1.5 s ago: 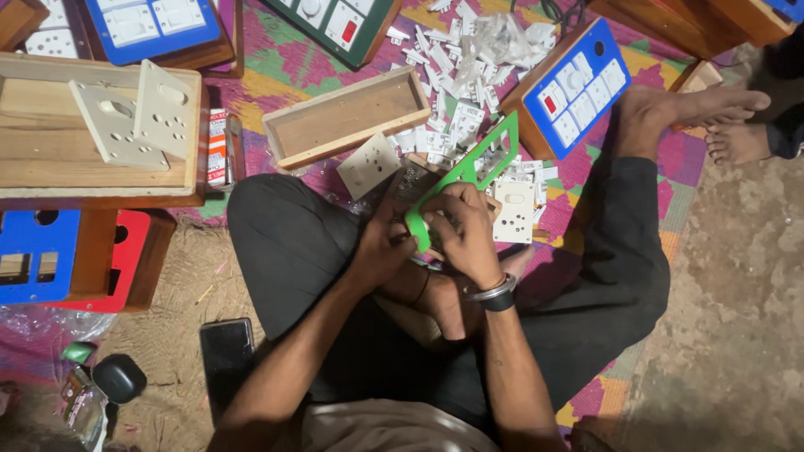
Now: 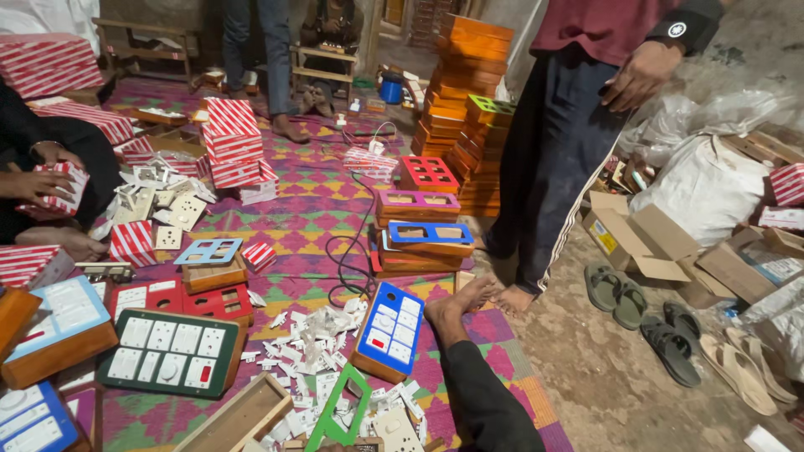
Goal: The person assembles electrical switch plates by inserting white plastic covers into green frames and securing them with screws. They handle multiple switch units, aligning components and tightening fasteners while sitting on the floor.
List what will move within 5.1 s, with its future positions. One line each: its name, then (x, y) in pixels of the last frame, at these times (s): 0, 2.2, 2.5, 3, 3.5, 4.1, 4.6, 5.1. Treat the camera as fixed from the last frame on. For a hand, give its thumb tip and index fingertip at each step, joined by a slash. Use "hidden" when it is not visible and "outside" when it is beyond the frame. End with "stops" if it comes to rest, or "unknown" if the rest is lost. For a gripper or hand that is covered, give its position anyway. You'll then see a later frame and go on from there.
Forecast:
green switch plate frame: (338, 412) (354, 412) (352, 420) (334, 443) (324, 429) (321, 423) (354, 434) (351, 431)
left hand: (336, 439)/(345, 430) (351, 434)/(345, 444) (338, 430)/(332, 450) outside outside outside outside outside
right hand: (482, 267)/(500, 282) (496, 270)/(504, 279) (476, 271)/(500, 282) (467, 275)/(484, 274) outside outside (372, 418)/(367, 436) (360, 439)/outside

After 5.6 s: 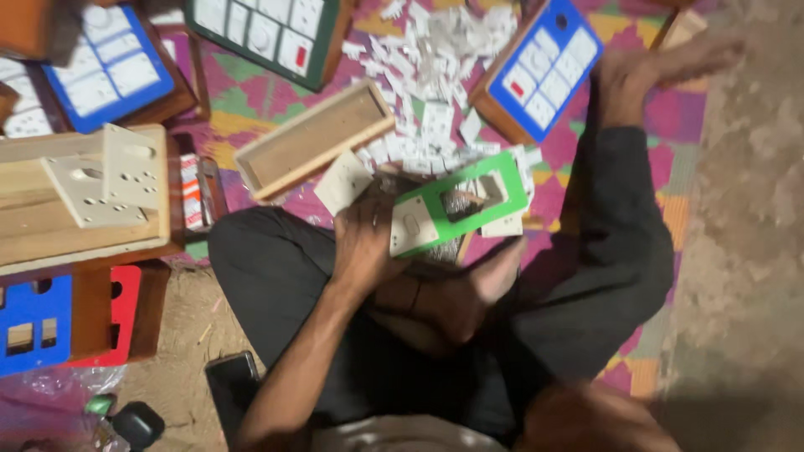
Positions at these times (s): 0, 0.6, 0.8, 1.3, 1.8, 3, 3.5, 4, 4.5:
green switch plate frame: (446, 207) (455, 230) (462, 240) (457, 227) (444, 200) (444, 220) (434, 223) (434, 224) (409, 239)
cream switch and socket cover: (343, 182) (343, 182) (343, 182) (390, 136) (512, 192) (480, 211) (461, 214) (463, 216) (443, 228)
left hand: (404, 252)/(389, 186) (408, 248)/(407, 210) (411, 255)/(412, 230) (415, 261)/(415, 203) (409, 246)/(396, 193) (406, 258)/(399, 201) (393, 267)/(387, 200) (416, 274)/(395, 214) (434, 264)/(417, 209)
right hand: (484, 355)/(498, 363) (350, 243)/(347, 235) (341, 152)/(345, 137) (435, 151)/(447, 112) (509, 222)/(500, 198) (535, 206)/(520, 214) (516, 208)/(496, 213) (517, 210)/(497, 217) (496, 213)/(480, 227)

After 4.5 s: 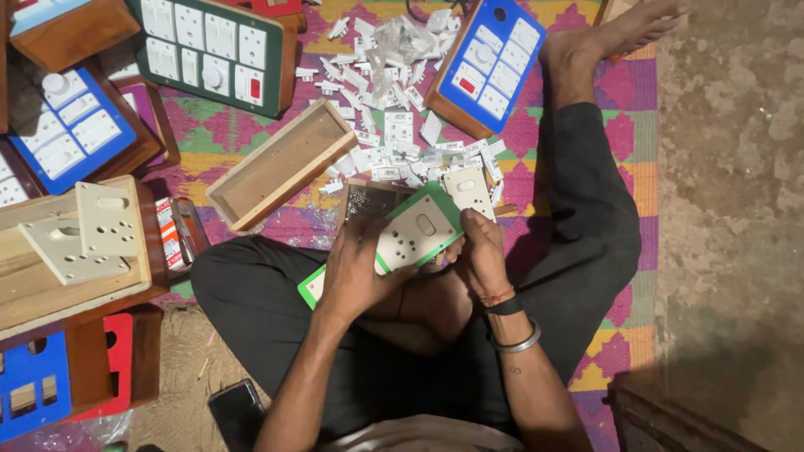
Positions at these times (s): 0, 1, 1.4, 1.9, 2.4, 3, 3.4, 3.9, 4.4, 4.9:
green switch plate frame: (383, 249) (384, 222) (396, 220) (353, 237) (351, 253) (354, 262) (354, 262) (360, 259) stops
cream switch and socket cover: (415, 234) (413, 207) (412, 219) (388, 216) (386, 223) (391, 235) (390, 235) (398, 234) stops
left hand: (410, 269)/(385, 219) (394, 226)/(378, 174) (364, 202)/(362, 179) (392, 236)/(354, 188) (390, 264)/(354, 215) (388, 269)/(360, 212) (388, 270)/(362, 214) (388, 268)/(372, 215) (391, 280)/(377, 219) (403, 271)/(375, 218)
right hand: (466, 212)/(452, 228) (541, 116)/(523, 112) outside (511, 130)/(524, 114) (455, 224)/(458, 232) (430, 230)/(430, 226) (422, 233)/(424, 225) (433, 233)/(438, 217) stops

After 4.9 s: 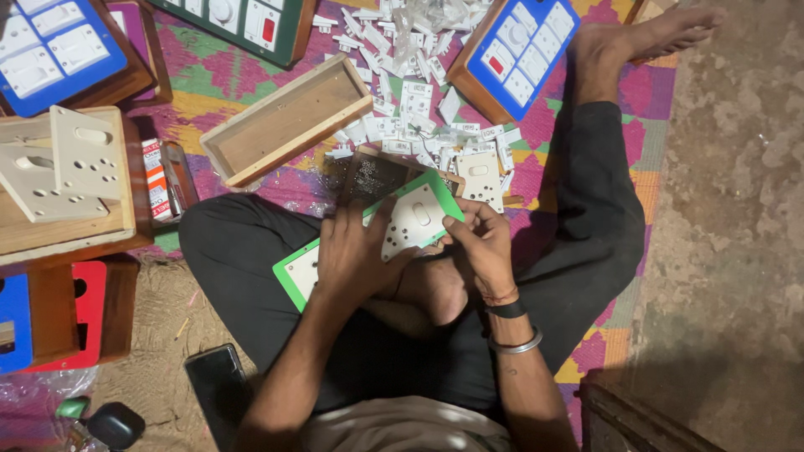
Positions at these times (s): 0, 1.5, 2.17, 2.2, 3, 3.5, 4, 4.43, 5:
green switch plate frame: (369, 240) (371, 240) (367, 238) (366, 239) (359, 226) (358, 235) (357, 237) (358, 240) (373, 228)
cream switch and socket cover: (412, 221) (414, 218) (411, 215) (412, 216) (404, 194) (404, 205) (408, 218) (412, 221) (421, 214)
left hand: (412, 254)/(392, 196) (421, 250)/(393, 195) (419, 247)/(390, 191) (417, 246)/(390, 191) (405, 226)/(374, 178) (401, 236)/(374, 185) (401, 250)/(390, 197) (406, 250)/(393, 203) (414, 241)/(400, 194)
right hand: (449, 220)/(449, 205) (450, 216)/(452, 206) (452, 210)/(450, 198) (455, 208)/(450, 197) (430, 203)/(438, 197) (479, 195)/(470, 205) (438, 200)/(433, 192) (448, 196)/(447, 194) (442, 183)/(443, 175)

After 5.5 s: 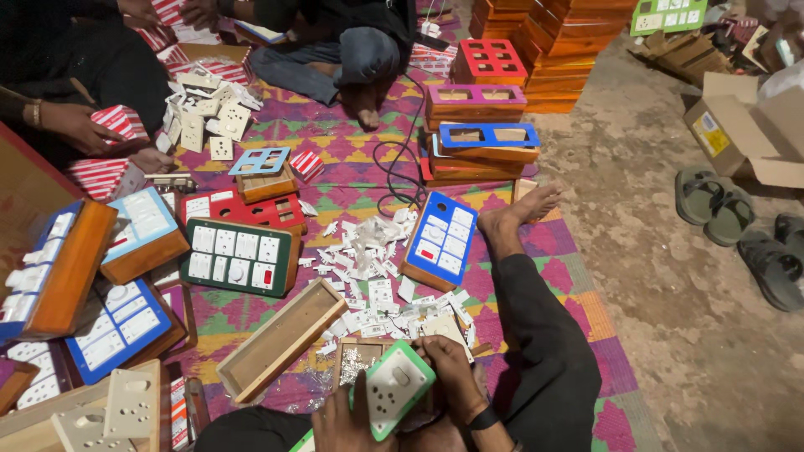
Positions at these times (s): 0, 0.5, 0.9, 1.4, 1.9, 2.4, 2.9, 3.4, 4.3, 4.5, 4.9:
green switch plate frame: (367, 413) (363, 404) (344, 406) (340, 421) (341, 415) (334, 399) (346, 400) (340, 406) (353, 414) stops
cream switch and socket cover: (394, 387) (385, 378) (373, 369) (369, 383) (373, 373) (360, 364) (368, 364) (365, 370) (388, 382) (392, 376) (389, 384)
left hand: (392, 425)/(359, 369) (388, 422)/(350, 360) (375, 407)/(345, 375) (370, 417)/(332, 373) (372, 406)/(335, 371) (372, 397)/(323, 355) (379, 400)/(335, 349) (377, 401)/(332, 355) (387, 423)/(352, 368) (384, 422)/(355, 371) (383, 421)/(358, 365)
right hand: (428, 343)/(417, 348) (414, 372)/(407, 357) (424, 398)/(420, 401) (380, 422)/(376, 418) (375, 417)/(381, 423) (386, 378)/(392, 384) (401, 376)/(404, 376) (402, 376)/(405, 380) (368, 388)/(362, 382) (363, 387)/(358, 366) (359, 369)/(351, 376)

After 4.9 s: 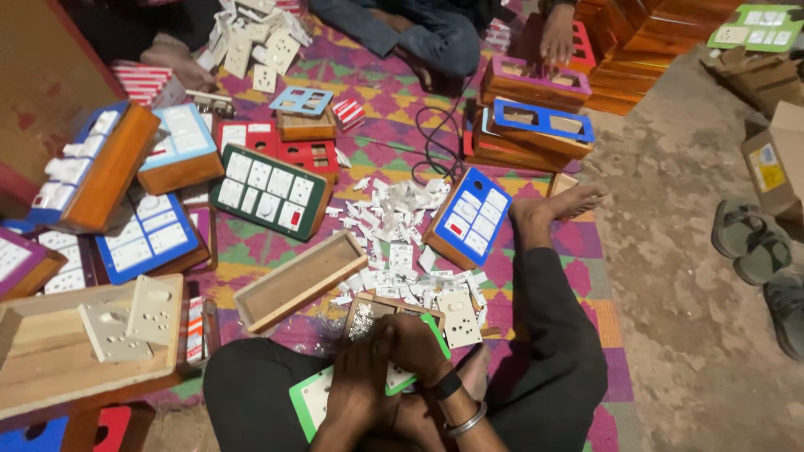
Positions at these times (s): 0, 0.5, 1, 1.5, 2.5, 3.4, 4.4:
green switch plate frame: (371, 374) (366, 370) (369, 364) (362, 382) (331, 393) (335, 388) (345, 370)
cream switch and socket cover: (412, 352) (406, 341) (402, 340) (396, 345) (343, 345) (349, 343) (356, 334)
left hand: (400, 385)/(385, 328) (400, 375)/(379, 326) (405, 396)/(419, 341) (405, 392)/(428, 338) (310, 362)/(336, 330) (318, 364)/(350, 327) (326, 350)/(355, 338)
right hand: (385, 332)/(375, 337) (436, 319)/(426, 329) (439, 327)/(424, 323) (433, 324)/(417, 325) (367, 356)/(372, 347) (376, 340)/(376, 335) (382, 309)/(380, 312)

